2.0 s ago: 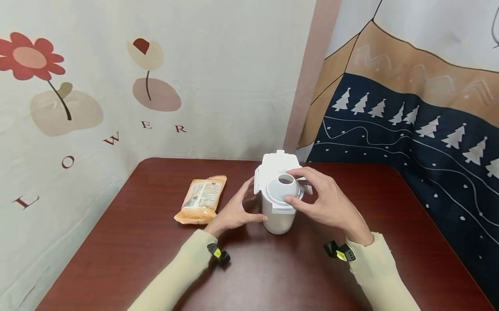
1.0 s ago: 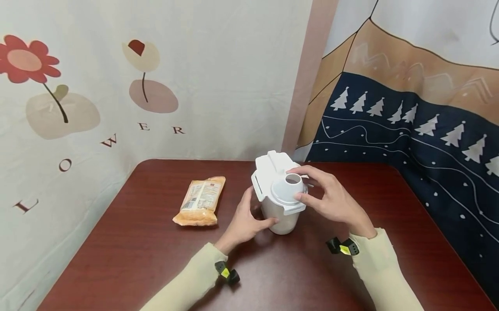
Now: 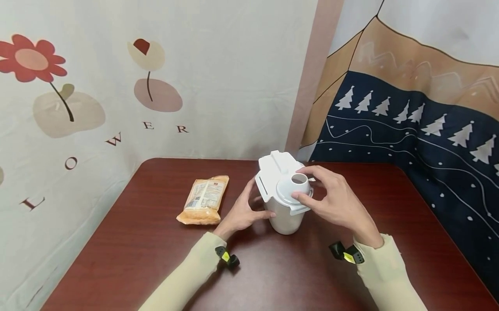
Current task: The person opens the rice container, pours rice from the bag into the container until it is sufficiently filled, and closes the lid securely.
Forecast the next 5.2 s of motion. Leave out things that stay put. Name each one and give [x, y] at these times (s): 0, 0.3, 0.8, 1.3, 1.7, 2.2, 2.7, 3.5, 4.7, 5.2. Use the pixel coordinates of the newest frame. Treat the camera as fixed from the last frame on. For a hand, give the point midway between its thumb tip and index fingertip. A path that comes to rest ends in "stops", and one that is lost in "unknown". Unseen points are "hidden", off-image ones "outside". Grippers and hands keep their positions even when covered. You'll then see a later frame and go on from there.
right hand: [290, 186] [292, 184] [298, 180] [298, 180] [300, 177] [300, 178] [303, 173] [306, 168] [306, 171] [286, 191]

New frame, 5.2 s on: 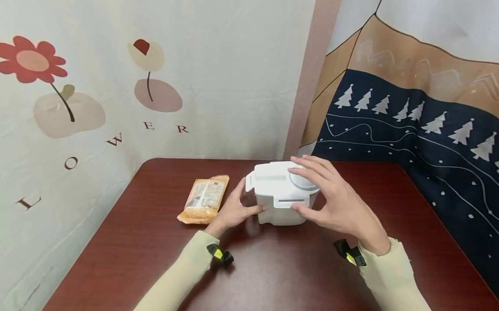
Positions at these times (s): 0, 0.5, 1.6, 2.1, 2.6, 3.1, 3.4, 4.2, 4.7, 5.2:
right hand: [285, 190] [276, 198] [276, 199] [276, 199] [276, 199] [277, 198] [276, 198] [283, 185] [302, 166] [305, 162]

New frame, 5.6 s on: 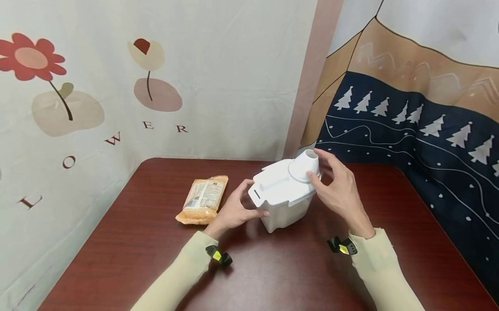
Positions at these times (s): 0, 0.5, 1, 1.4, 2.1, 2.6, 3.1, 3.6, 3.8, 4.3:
right hand: [306, 162] [307, 165] [306, 165] [305, 177] [302, 173] [299, 176] [298, 174] [295, 177] [296, 176] [292, 181]

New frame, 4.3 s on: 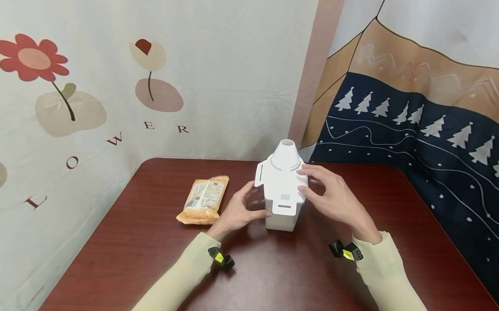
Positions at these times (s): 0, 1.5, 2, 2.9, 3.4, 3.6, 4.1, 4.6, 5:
right hand: [293, 182] [277, 198] [278, 200] [280, 197] [281, 198] [282, 198] [279, 198] [281, 189] [281, 190]

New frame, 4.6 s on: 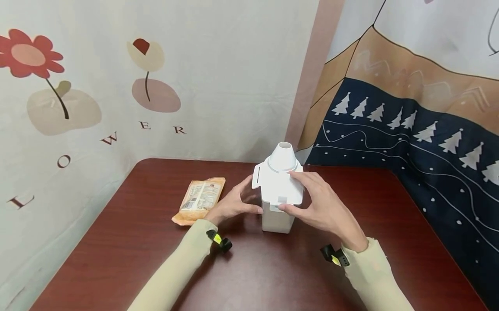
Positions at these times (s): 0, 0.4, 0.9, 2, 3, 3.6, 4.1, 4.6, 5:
left hand: [256, 191] [258, 191] [257, 191] [258, 192] [258, 186] [257, 184] [258, 185] [257, 184] [252, 180]
right hand: [279, 191] [278, 192] [279, 192] [283, 190] [282, 190] [289, 188] [293, 188] [296, 184] [297, 184]

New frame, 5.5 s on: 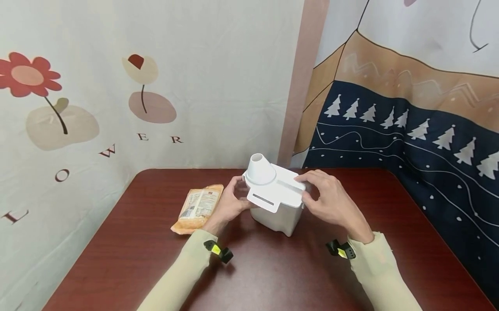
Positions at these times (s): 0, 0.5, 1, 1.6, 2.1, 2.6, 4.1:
right hand: [293, 188] [295, 187] [298, 182] [300, 179] [289, 185] [276, 199] [271, 202]

